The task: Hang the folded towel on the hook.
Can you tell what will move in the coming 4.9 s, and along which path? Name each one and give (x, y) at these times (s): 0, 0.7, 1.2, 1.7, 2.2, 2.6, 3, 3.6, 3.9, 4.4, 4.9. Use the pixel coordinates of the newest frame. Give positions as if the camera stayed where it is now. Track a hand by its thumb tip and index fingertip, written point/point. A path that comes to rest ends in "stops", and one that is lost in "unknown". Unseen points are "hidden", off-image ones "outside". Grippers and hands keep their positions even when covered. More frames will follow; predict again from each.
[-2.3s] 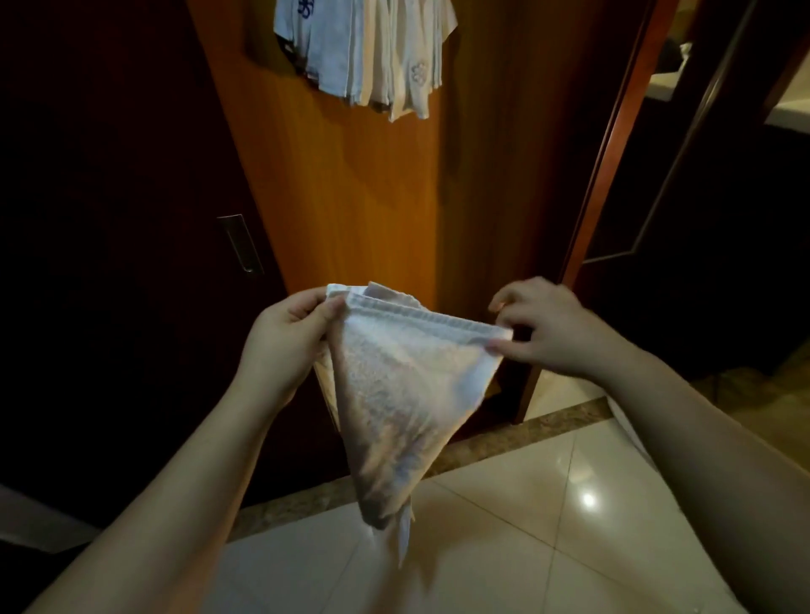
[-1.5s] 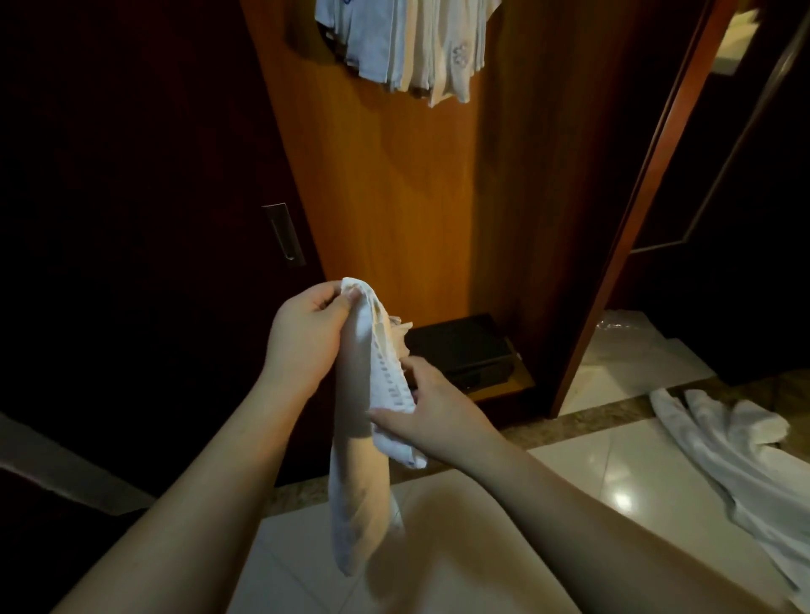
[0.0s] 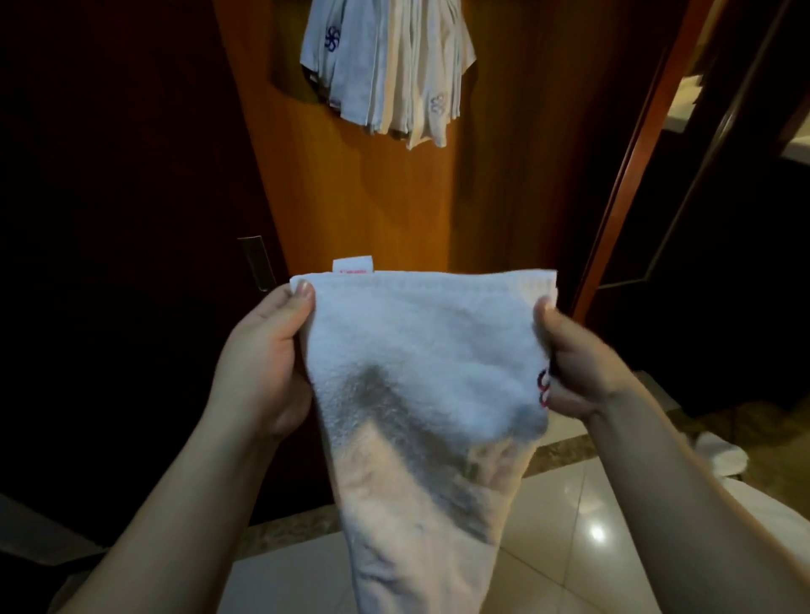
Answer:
white towel with red flower emblem: (424, 437) (390, 458) (432, 472) (448, 443) (441, 397) (459, 438) (467, 384) (408, 359) (411, 345) (422, 317) (412, 325)
left hand: (307, 287)/(341, 283) (311, 367)/(332, 367) (409, 412)/(421, 392) (447, 407)/(464, 386) (415, 397)/(405, 388) (432, 367)/(403, 327) (448, 304)/(457, 300) (410, 201)/(408, 205) (407, 178)/(405, 178) (397, 154)/(406, 143) (401, 147)/(416, 146)
right hand: (523, 310)/(469, 314) (453, 382)/(434, 393) (447, 404)/(412, 397) (464, 400)/(430, 382) (429, 428)/(431, 413) (459, 343)/(442, 338) (540, 239)/(462, 260) (417, 367)/(437, 346) (418, 360)/(435, 343) (466, 333)/(454, 346) (447, 345)/(443, 346)

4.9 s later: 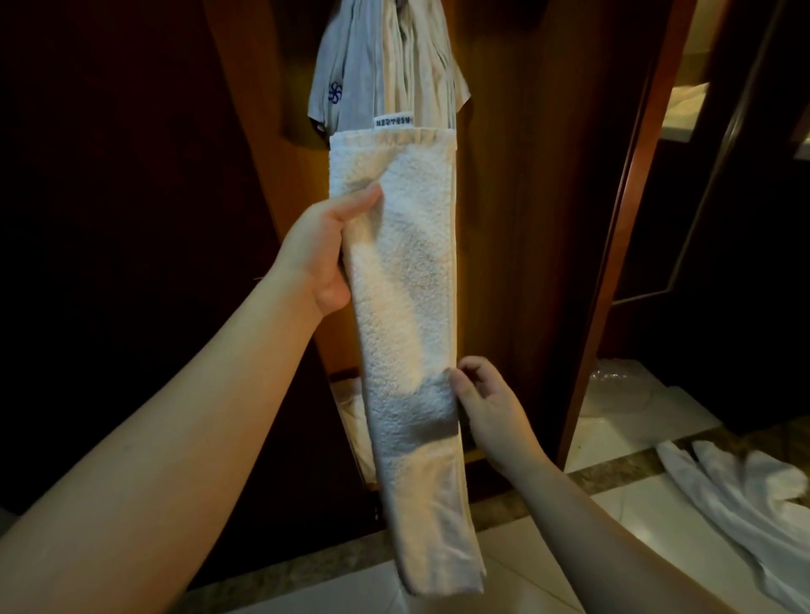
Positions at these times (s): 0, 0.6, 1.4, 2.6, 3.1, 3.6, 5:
white towel with red flower emblem: (408, 354) (394, 342) (419, 356) (478, 290) (459, 256) (435, 108) (395, 25)
left hand: (384, 193)/(400, 190) (359, 179)/(384, 173) (348, 179)/(352, 183) (451, 379)/(457, 362) (426, 350)/(430, 346) (411, 231)/(454, 216) outside/(324, 25)
right hand: (445, 372)/(442, 372) (435, 366)/(413, 394) (453, 360)/(448, 340) (529, 230)/(483, 248) (478, 204)/(453, 223) (369, 89)/(370, 156) outside/(457, 15)

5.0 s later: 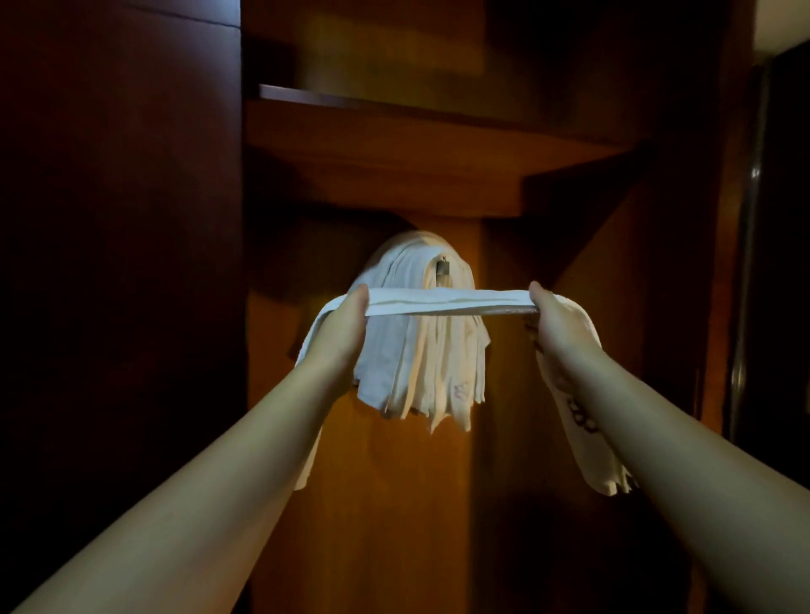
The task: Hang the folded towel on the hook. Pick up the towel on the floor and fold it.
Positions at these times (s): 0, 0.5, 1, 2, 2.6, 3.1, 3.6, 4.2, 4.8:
white towel with red flower emblem: (445, 301) (435, 229) (412, 225) (401, 233) (409, 234) (422, 239) (443, 247) hidden hidden
left hand: (372, 282)/(376, 300) (386, 217)/(387, 240) (386, 213)/(389, 225) (359, 243)/(362, 258) (354, 274)/(354, 295) unknown
right hand: (528, 277)/(515, 304) (485, 211)/(478, 243) (459, 208)/(453, 226) (449, 233)/(443, 242) (466, 252)/(451, 254) unknown

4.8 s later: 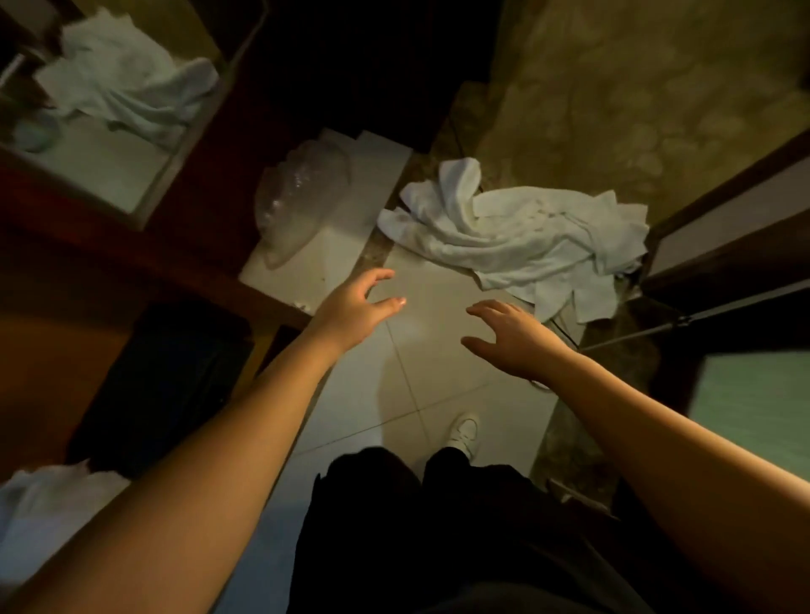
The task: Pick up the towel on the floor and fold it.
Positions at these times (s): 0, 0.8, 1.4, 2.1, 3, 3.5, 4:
white terry hand towel: (506, 234) (506, 234) (509, 231) (496, 185) outside outside (211, 193)
left hand: (404, 295)/(397, 269) (456, 197)/(453, 195) (492, 216)/(490, 216) (501, 160)/(494, 168) outside outside unknown
right hand: (460, 337)/(467, 305) (517, 231)/(525, 232) (509, 210)/(512, 226) (499, 178)/(499, 179) outside outside unknown

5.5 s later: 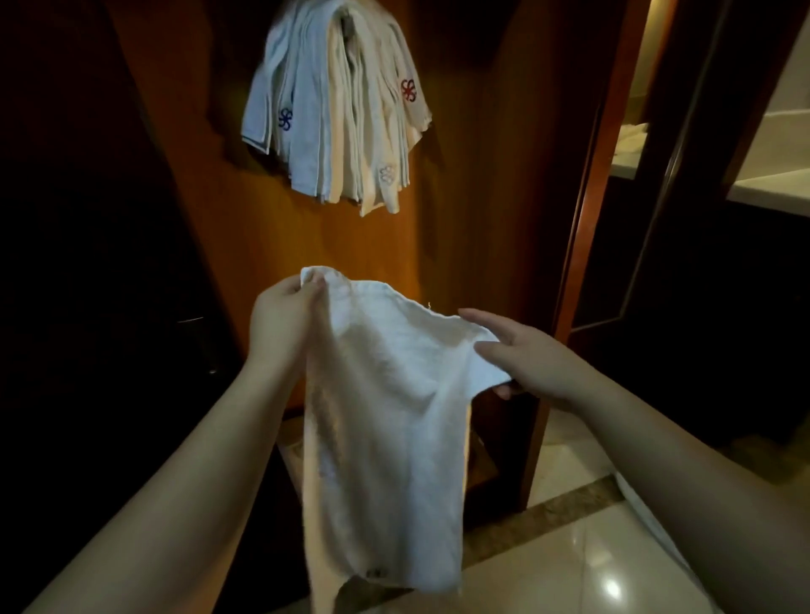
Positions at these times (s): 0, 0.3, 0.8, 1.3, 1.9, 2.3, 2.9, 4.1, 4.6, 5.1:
white terry hand towel: (386, 424) (426, 440) (461, 467) (466, 462) (463, 503) (414, 487) (429, 459) (438, 466) (428, 476) (420, 506)
left hand: (320, 272)/(341, 288) (373, 293)/(389, 296) (400, 308)/(432, 307) (458, 331)/(468, 318) (421, 340)/(442, 345) (366, 343)/(387, 349) (344, 321)/(366, 317) (366, 363)/(385, 373) (409, 416)/(427, 425) (413, 405)/(431, 410)
right hand: (474, 339)/(455, 308) (438, 344)/(413, 338) (427, 309)/(422, 312) (445, 297)/(438, 309) (453, 377)/(466, 387) (514, 378)/(525, 378) (524, 312)/(528, 315) (480, 340)/(467, 356) (435, 407)/(428, 406) (411, 456)/(404, 400)

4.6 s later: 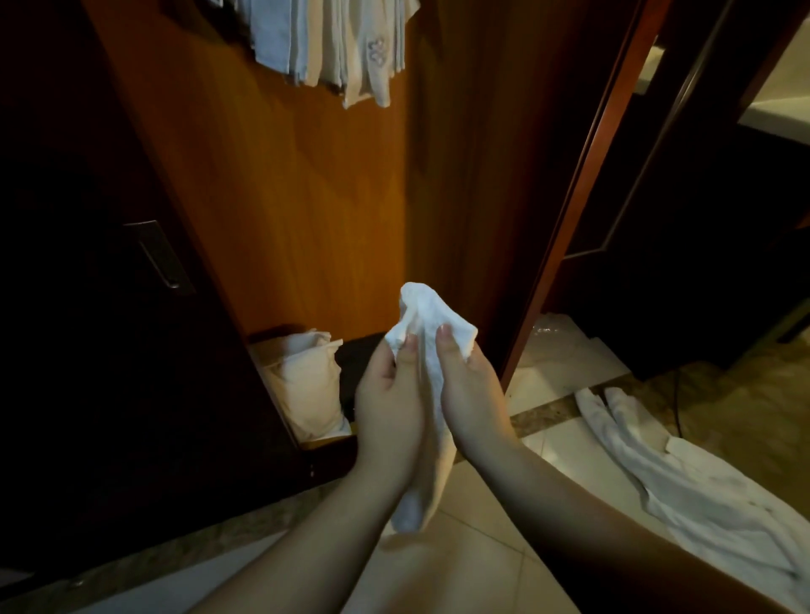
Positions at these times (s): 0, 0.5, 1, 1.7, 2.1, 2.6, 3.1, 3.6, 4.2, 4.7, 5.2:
white terry hand towel: (430, 399) (422, 429) (441, 420) (489, 407) (439, 363) (426, 337) (444, 316) (460, 312) (460, 297) (475, 282) (441, 270)
left hand: (412, 336)/(431, 347) (420, 325)/(435, 331) (425, 309)/(443, 301) (475, 274)/(479, 269) (443, 176)/(442, 174) (428, 112)/(423, 106) (430, 63)/(442, 69) (439, 37)/(436, 63) outside/(459, 34) outside outside/(408, 5)
right hand: (440, 327)/(429, 326) (411, 378)/(404, 320) (443, 332)/(428, 333) (507, 242)/(460, 203) (475, 301)/(466, 272) (437, 288)/(449, 278) (483, 250)/(481, 256) (468, 282)/(462, 265) (457, 311)/(446, 275) (536, 240)/(489, 226) (472, 285)/(450, 280)

